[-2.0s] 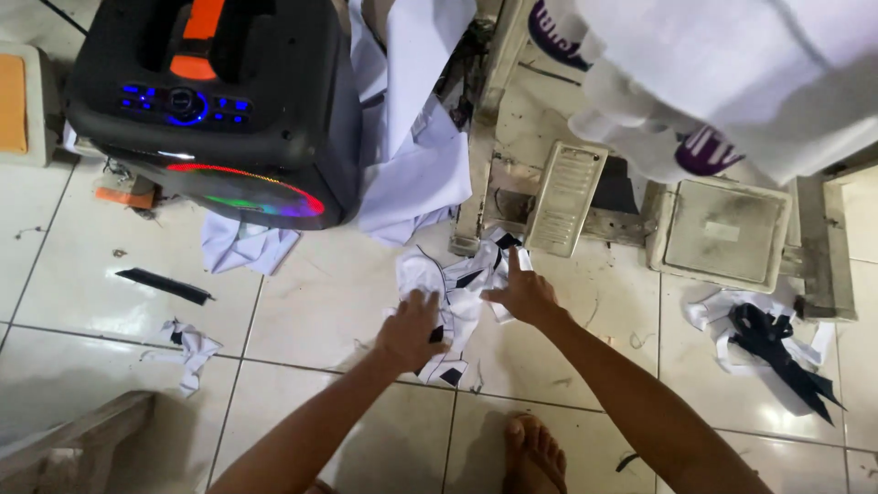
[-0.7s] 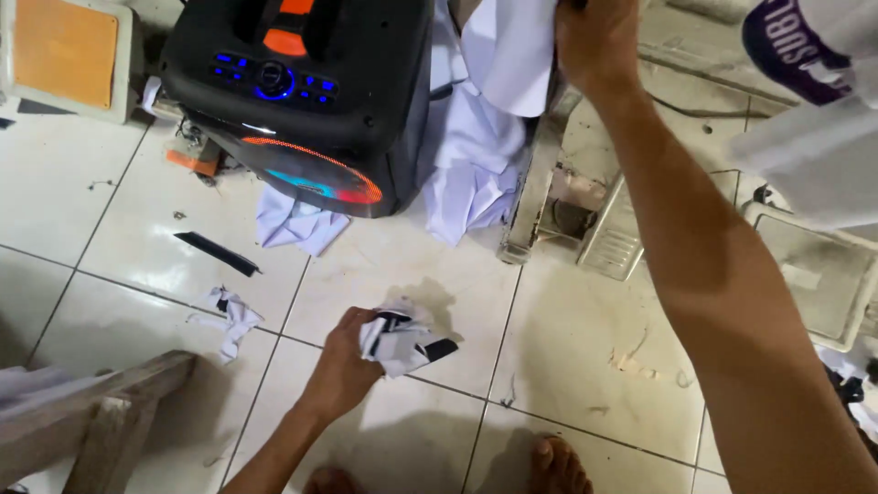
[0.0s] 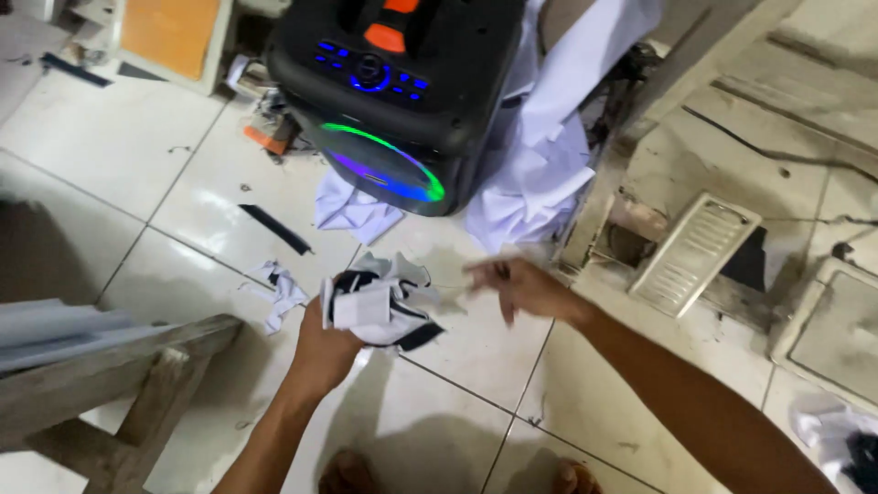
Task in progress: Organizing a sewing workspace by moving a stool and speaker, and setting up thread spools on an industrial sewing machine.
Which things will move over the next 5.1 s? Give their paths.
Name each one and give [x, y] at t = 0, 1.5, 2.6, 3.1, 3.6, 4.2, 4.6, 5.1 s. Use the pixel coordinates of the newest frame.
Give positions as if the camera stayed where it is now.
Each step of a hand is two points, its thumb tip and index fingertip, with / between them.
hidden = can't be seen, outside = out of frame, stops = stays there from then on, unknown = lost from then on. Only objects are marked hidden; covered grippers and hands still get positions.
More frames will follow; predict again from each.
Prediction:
bundle of white and black fabric scraps: [379, 309] outside outside stops
small black thread snips: [502, 270] [549, 344] hidden hidden hidden hidden hidden hidden
left hand: [393, 323]/[380, 286] [422, 14]/outside outside/[397, 29] unknown
right hand: [484, 275]/[468, 272] [535, 348]/[542, 353] outside [501, 369]/[482, 376] unknown

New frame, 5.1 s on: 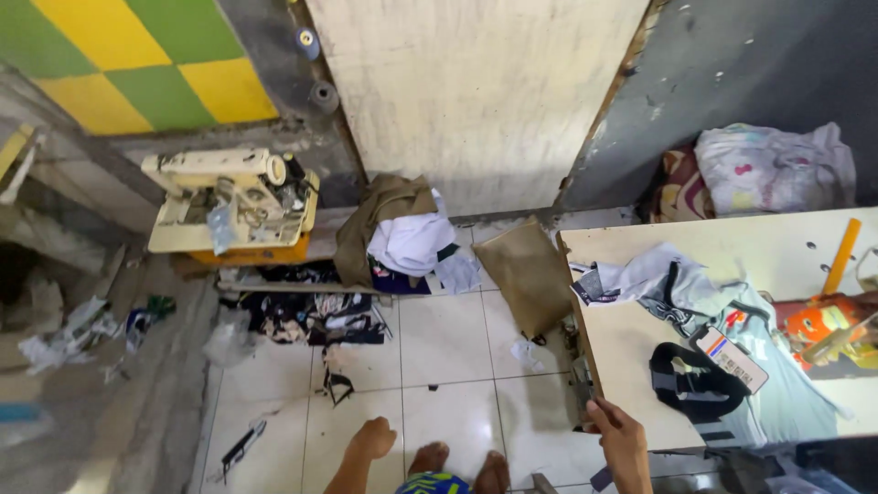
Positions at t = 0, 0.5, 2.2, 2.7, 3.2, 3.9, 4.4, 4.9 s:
small black thread snips: [598, 403] [570, 363] [631, 429] [653, 439] [740, 476] outside outside outside
left hand: [393, 432]/[385, 433] [401, 471]/[393, 478] unknown
right hand: [591, 404]/[593, 401] [560, 365]/[563, 358] [627, 430]/[631, 427] [644, 431]/[648, 428] [736, 469]/[727, 462] outside outside outside

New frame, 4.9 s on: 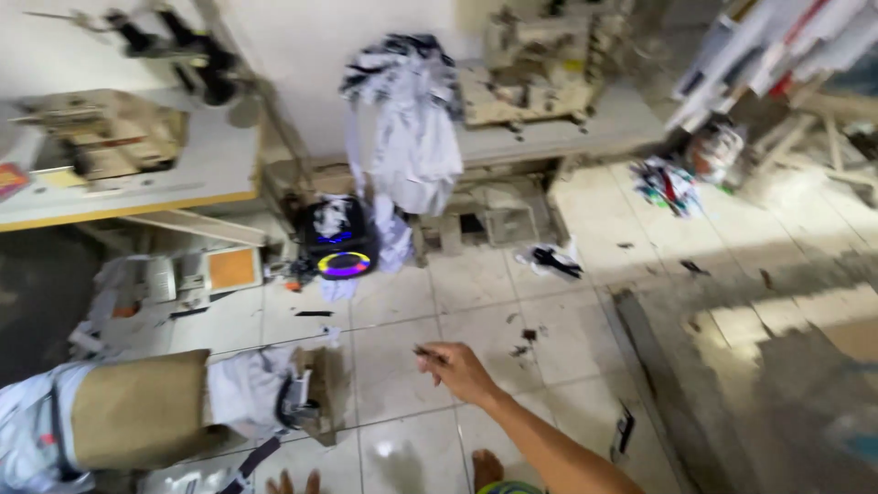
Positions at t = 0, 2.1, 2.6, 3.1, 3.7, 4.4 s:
small black thread snips: [429, 355] [706, 178] [753, 196] [797, 195] [876, 210] hidden
left hand: [333, 472]/[333, 456] [670, 213]/[663, 215] unknown
right hand: [420, 359]/[417, 347] [704, 176]/[694, 175] [742, 188]/[736, 200] [792, 180]/[773, 192] outside/[853, 197] [778, 187]/[771, 176]

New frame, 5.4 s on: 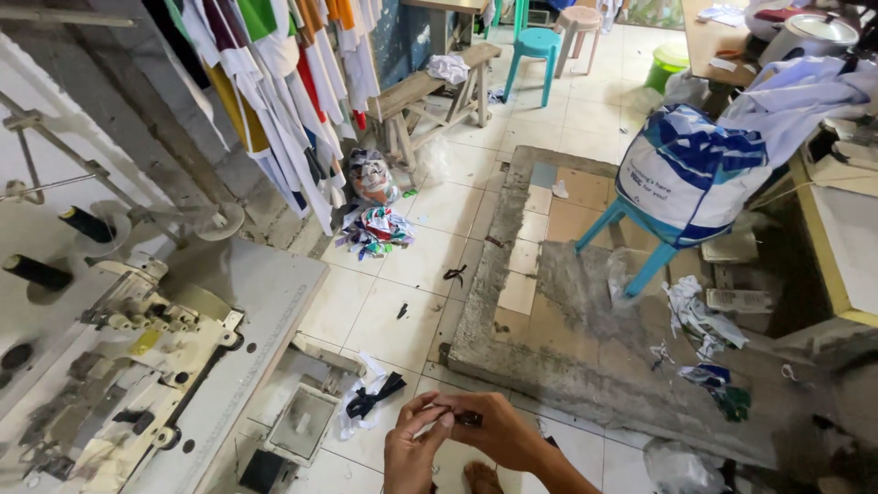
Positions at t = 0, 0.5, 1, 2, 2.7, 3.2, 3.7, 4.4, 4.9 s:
small black thread snips: [466, 419] [463, 432] [416, 470] hidden outside outside outside hidden hidden
left hand: [448, 416]/[449, 404] [449, 430]/[451, 426] [400, 474]/[400, 472] outside outside unknown
right hand: [440, 425]/[426, 412] [437, 447]/[428, 430] [398, 491]/[376, 472] outside outside outside outside unknown

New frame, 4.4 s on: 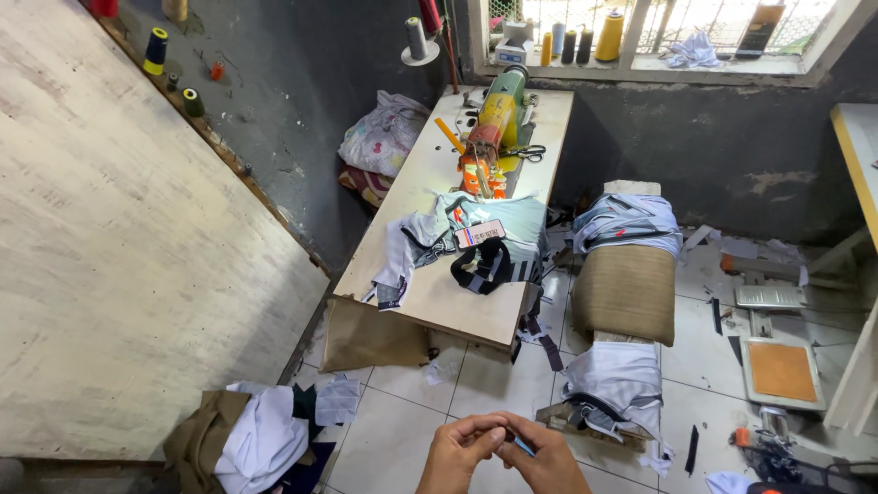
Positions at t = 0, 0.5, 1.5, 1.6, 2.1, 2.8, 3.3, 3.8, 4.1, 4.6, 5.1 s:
small black thread snips: [521, 445] [487, 433] [481, 434] [480, 436] [453, 432] [492, 441] [469, 439] [457, 438] [464, 441] [457, 442] [454, 442]
left hand: [500, 431]/[508, 423] [472, 424]/[478, 419] [471, 424]/[480, 419] [471, 423]/[479, 418] [448, 420]/[454, 417] [482, 428]/[489, 425] [460, 425]/[468, 422] [451, 425]/[459, 420] [458, 427]/[466, 422] [450, 429]/[459, 423] [434, 431]/[439, 429]
right hand: [492, 440]/[481, 426] [464, 433]/[452, 421] [457, 434]/[448, 425] [455, 432]/[448, 424] [427, 430]/[418, 425] [467, 433]/[462, 410] [446, 435]/[435, 422] [430, 435]/[425, 433] [441, 438]/[431, 429] [432, 440]/[424, 432] [431, 439]/[423, 423]

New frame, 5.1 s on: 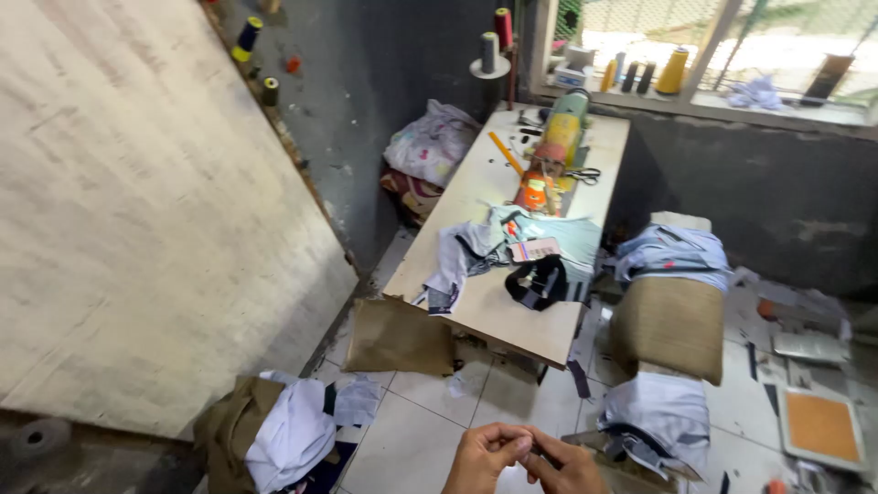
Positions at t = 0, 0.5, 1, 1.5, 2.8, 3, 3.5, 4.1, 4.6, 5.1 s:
small black thread snips: [545, 456] [540, 453] [544, 450] [531, 454] [521, 441] [512, 440] [504, 431] [486, 450] stops
left hand: [530, 441]/[532, 440] [520, 438]/[527, 430] [516, 435]/[520, 439] [497, 444]/[506, 453] [472, 465]/[468, 406] [467, 473]/[473, 416] outside/[451, 427] outside/[429, 451] outside/[444, 451] outside/[455, 444]
right hand: [520, 449]/[509, 432] [508, 452]/[507, 429] [521, 446]/[516, 433] [506, 448]/[497, 441] [494, 446]/[498, 424] [485, 440]/[488, 431] [484, 439]/[486, 420] [470, 458]/[466, 444] [473, 464]/[470, 445] [476, 462]/[474, 447]

